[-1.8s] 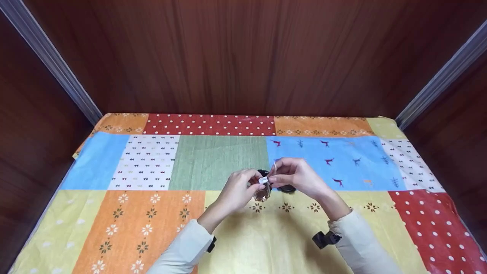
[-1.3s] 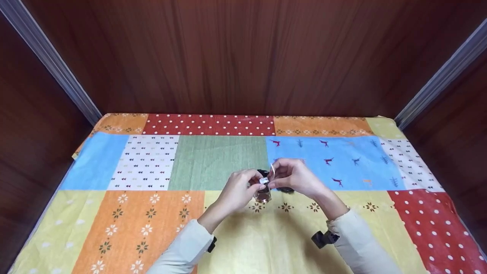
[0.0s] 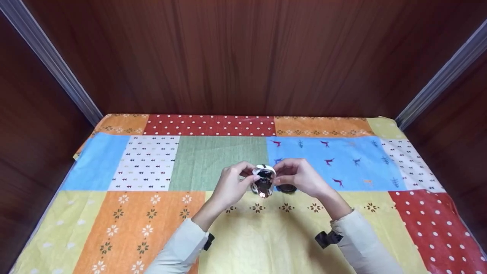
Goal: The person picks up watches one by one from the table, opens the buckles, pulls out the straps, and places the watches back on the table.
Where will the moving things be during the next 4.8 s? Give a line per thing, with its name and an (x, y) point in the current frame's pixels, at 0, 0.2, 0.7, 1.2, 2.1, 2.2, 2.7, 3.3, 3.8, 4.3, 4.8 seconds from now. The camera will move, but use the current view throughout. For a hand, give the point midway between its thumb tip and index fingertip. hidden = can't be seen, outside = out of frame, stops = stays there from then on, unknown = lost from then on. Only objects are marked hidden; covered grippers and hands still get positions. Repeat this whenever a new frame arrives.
metal-strap watch with rose-gold case: (263, 186) (263, 184) (262, 184) (260, 185) (243, 191) (241, 192) (233, 195) (225, 201) (218, 205) (215, 205) (214, 202)
left hand: (262, 172) (260, 170) (256, 168) (252, 170) (235, 177) (233, 178) (227, 181) (218, 185) (212, 192) (209, 191) (207, 191)
right hand: (276, 175) (277, 173) (277, 168) (274, 170) (258, 177) (256, 178) (248, 180) (237, 184) (230, 189) stops

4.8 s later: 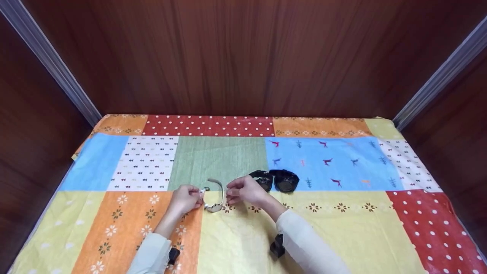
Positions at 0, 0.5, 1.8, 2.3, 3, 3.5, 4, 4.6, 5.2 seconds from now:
metal-strap watch with rose-gold case: (214, 202) (208, 193) stops
left hand: (206, 191) (202, 189) (220, 178) (246, 176) (253, 177) stops
right hand: (230, 189) (238, 185) (282, 170) (280, 175) (279, 180) (279, 179) (279, 179) stops

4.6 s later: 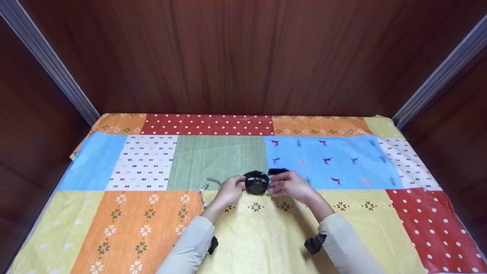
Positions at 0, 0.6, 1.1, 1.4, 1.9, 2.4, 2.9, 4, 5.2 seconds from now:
black sports watch: (256, 183) (257, 183) (256, 184) (257, 181) (261, 174) (263, 170) (263, 172) (263, 177) (263, 179)
left hand: (249, 178) (249, 178) (249, 179) (249, 176) (252, 168) (254, 164) (251, 165) (256, 171) (257, 175)
right hand: (276, 180) (275, 180) (274, 182) (276, 177) (280, 169) (283, 163) (281, 167) (279, 171) (279, 176)

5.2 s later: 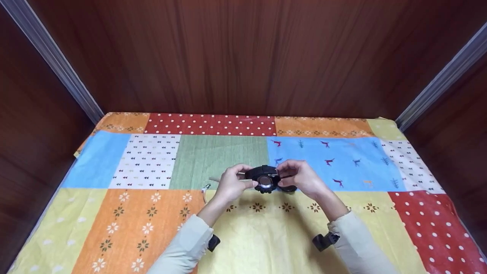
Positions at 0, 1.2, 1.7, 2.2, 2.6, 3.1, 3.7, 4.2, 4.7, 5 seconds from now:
left hand: (259, 175) (261, 177) (264, 176) (268, 174) (270, 175) (270, 175) stops
right hand: (281, 177) (277, 174) (276, 175) (273, 178) stops

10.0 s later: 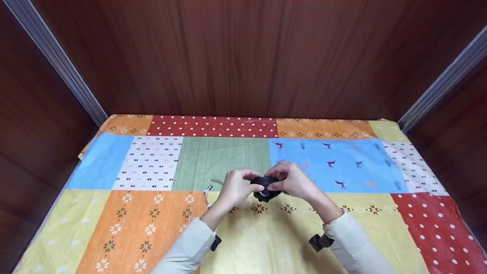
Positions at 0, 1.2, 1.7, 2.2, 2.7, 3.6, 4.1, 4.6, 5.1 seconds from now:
right hand: (269, 180) (272, 180) (273, 180) (273, 180) (276, 178) (281, 176) (284, 177) stops

